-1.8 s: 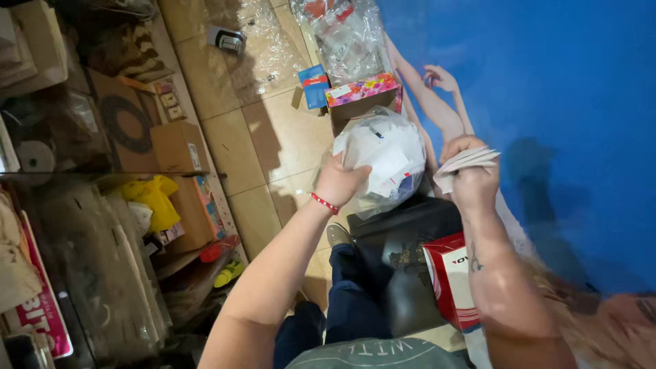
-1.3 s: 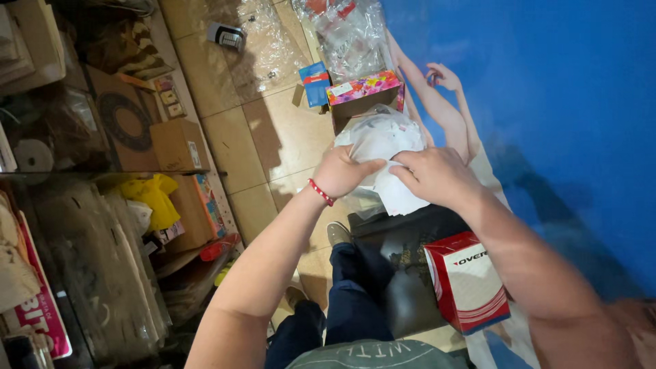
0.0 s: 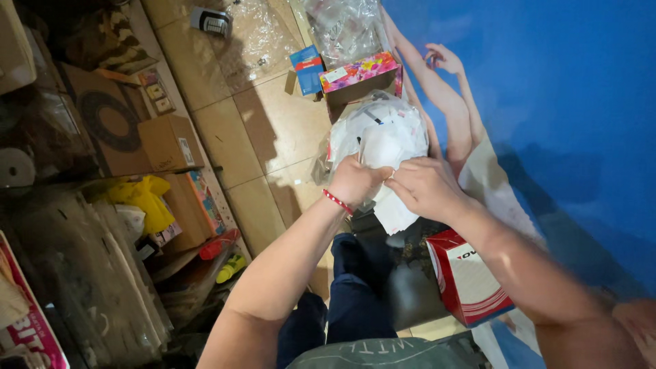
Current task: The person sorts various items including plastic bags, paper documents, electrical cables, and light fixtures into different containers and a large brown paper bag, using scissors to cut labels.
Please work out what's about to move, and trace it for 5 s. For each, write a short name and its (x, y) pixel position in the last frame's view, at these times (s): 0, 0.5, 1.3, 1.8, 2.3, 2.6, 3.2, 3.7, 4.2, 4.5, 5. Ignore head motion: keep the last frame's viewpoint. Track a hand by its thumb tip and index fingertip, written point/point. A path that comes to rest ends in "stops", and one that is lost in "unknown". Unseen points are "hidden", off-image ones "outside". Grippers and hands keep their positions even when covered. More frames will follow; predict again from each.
bunch of white paper scraps: (390, 184) (351, 170) (185, 291) (133, 332) (139, 319) (144, 298) (280, 203) (338, 161) (353, 162) (386, 161) hidden
black-handled scissors: hidden hidden outside outside outside outside (337, 197) (389, 208) (413, 220) (435, 237) (404, 216)
left hand: (387, 172)/(383, 171) (333, 157)/(330, 153) (204, 276)/(206, 253) (131, 345)/(147, 302) (135, 328)/(148, 292) (137, 308)/(150, 282) (283, 211)/(291, 197) (343, 175)/(327, 165) (360, 167)/(348, 161) (388, 162)/(382, 164) (350, 215)/(350, 224)
right hand: (388, 179)/(409, 190) (381, 150)/(388, 136) (136, 288)/(143, 276) outside outside (33, 302)/(31, 289) (349, 220)/(346, 206) (399, 233)/(397, 215) (417, 244)/(416, 225) (436, 264)/(431, 245) (415, 242)/(415, 223)

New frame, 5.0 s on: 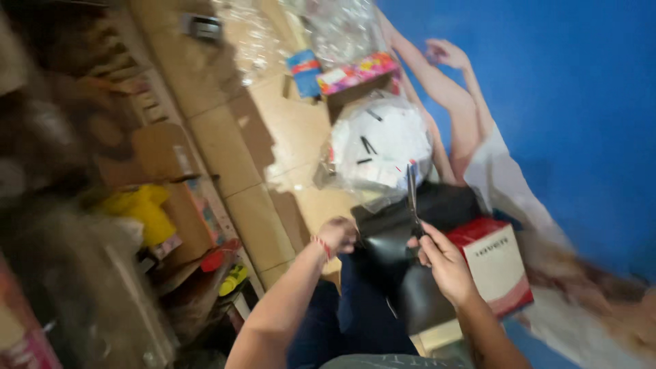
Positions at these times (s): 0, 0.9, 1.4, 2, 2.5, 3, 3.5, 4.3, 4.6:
black-handled scissors: (414, 213) outside outside outside stops
small folded paper: outside outside outside outside outside (214, 316) (218, 332) outside outside
left hand: (355, 216)/(355, 226) outside outside outside outside outside outside outside outside
right hand: (427, 239)/(425, 221) outside outside outside outside (209, 269)/(206, 289) (224, 287)/(209, 295) outside outside

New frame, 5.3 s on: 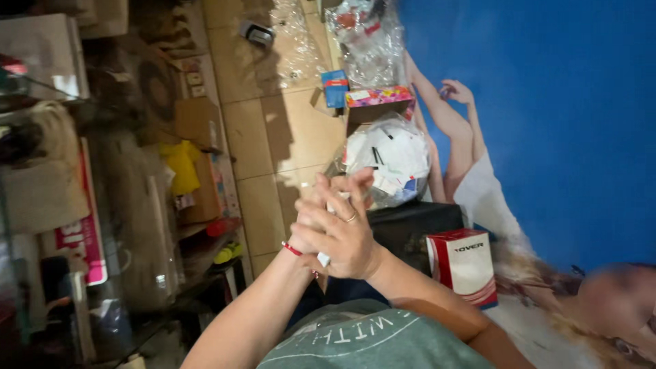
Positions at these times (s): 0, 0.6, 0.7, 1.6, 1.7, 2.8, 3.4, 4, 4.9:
left hand: (320, 178)/(349, 192) (363, 215)/(379, 216) (346, 224)/(359, 222) outside outside outside outside outside outside
right hand: (295, 268)/(291, 229) (405, 155)/(409, 161) (408, 152)/(418, 155) (252, 108)/(246, 81) (127, 152)/(98, 126) outside outside outside outside

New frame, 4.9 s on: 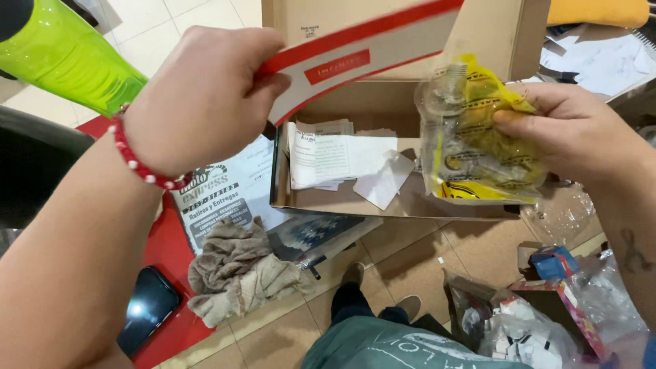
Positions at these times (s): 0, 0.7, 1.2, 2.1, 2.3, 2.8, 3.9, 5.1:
yellow and clear plastic bags: (478, 131) (428, 158) (175, 154) (199, 172) (208, 170) (204, 177) (361, 77) (444, 148)
red and white Infinity card: (354, 56) (411, 74) (43, 186) (46, 150) (55, 148) (49, 157) (423, 121) (443, 189)
stack of white receipts: (328, 157) (328, 157) (328, 157) (328, 157) (328, 157) (312, 175) (606, 29) outside
small white paper slip: (383, 178) (377, 182) (373, 184) (398, 172) (343, 160) (314, 154) hidden hidden
left hand: (272, 78)/(260, 94) (313, 133)/(336, 104) (85, 213)/(86, 178) (103, 225)/(97, 177) (109, 226)/(105, 178) (110, 238)/(101, 195) (330, 137)/(348, 129) (426, 170)/(431, 114)
right hand: (499, 120)/(479, 117) (421, 78)/(395, 57) (397, 174)/(376, 164) (421, 157)/(414, 160) (358, 172)/(366, 160) (327, 181)/(328, 131) (622, 20)/outside (628, 167)/(643, 131)

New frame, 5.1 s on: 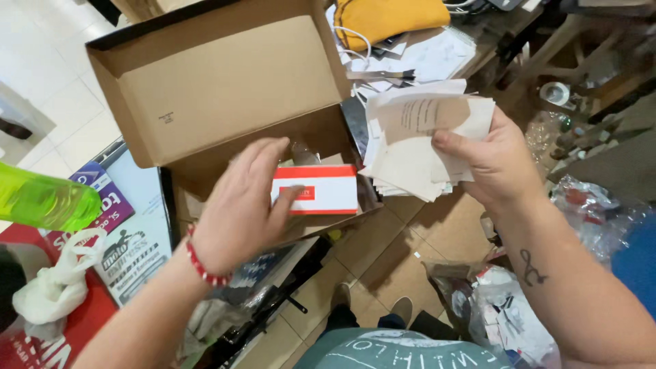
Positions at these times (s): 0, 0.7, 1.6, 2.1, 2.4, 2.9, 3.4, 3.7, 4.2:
stack of white receipts: (422, 138) (541, 249) (616, 299) (601, 288) (597, 293) (623, 313) (617, 329) (612, 332) (619, 358)
left hand: (296, 188)/(283, 142) (521, 227)/(517, 220) (589, 259)/(586, 261) (587, 291)/(598, 299) (597, 301)/(613, 313) (597, 299)/(597, 310) (576, 297)/(573, 295) (564, 298)/(563, 296) (581, 329)/(580, 331)
right hand: (436, 140)/(441, 110) (605, 286)/(617, 282) (612, 341)/(637, 339) outside (646, 350)/outside (648, 342)/outside (631, 339)/(647, 342) (653, 354)/(645, 342) (619, 351)/(624, 353)

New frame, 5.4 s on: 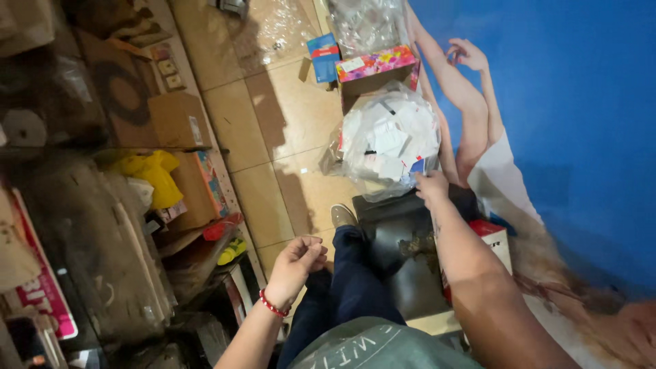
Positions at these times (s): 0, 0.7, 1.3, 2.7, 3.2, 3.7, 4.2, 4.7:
black-handled scissors: outside outside outside (82, 247) (235, 223) (372, 268) (404, 228) (412, 211)
red and white Infinity card: hidden outside outside outside (279, 226) (416, 194) (406, 167) (406, 165)
left hand: (317, 246)/(320, 244) outside outside outside (226, 274)/(232, 267) (358, 222)/(360, 225) (364, 182)/(368, 179) (365, 166)/(375, 158)
right hand: (415, 169)/(416, 173) (187, 181)/(185, 171) outside (141, 261)/(139, 246) (292, 282)/(286, 264) (362, 249)/(359, 240) (401, 238)/(392, 224) (418, 223)/(409, 211)

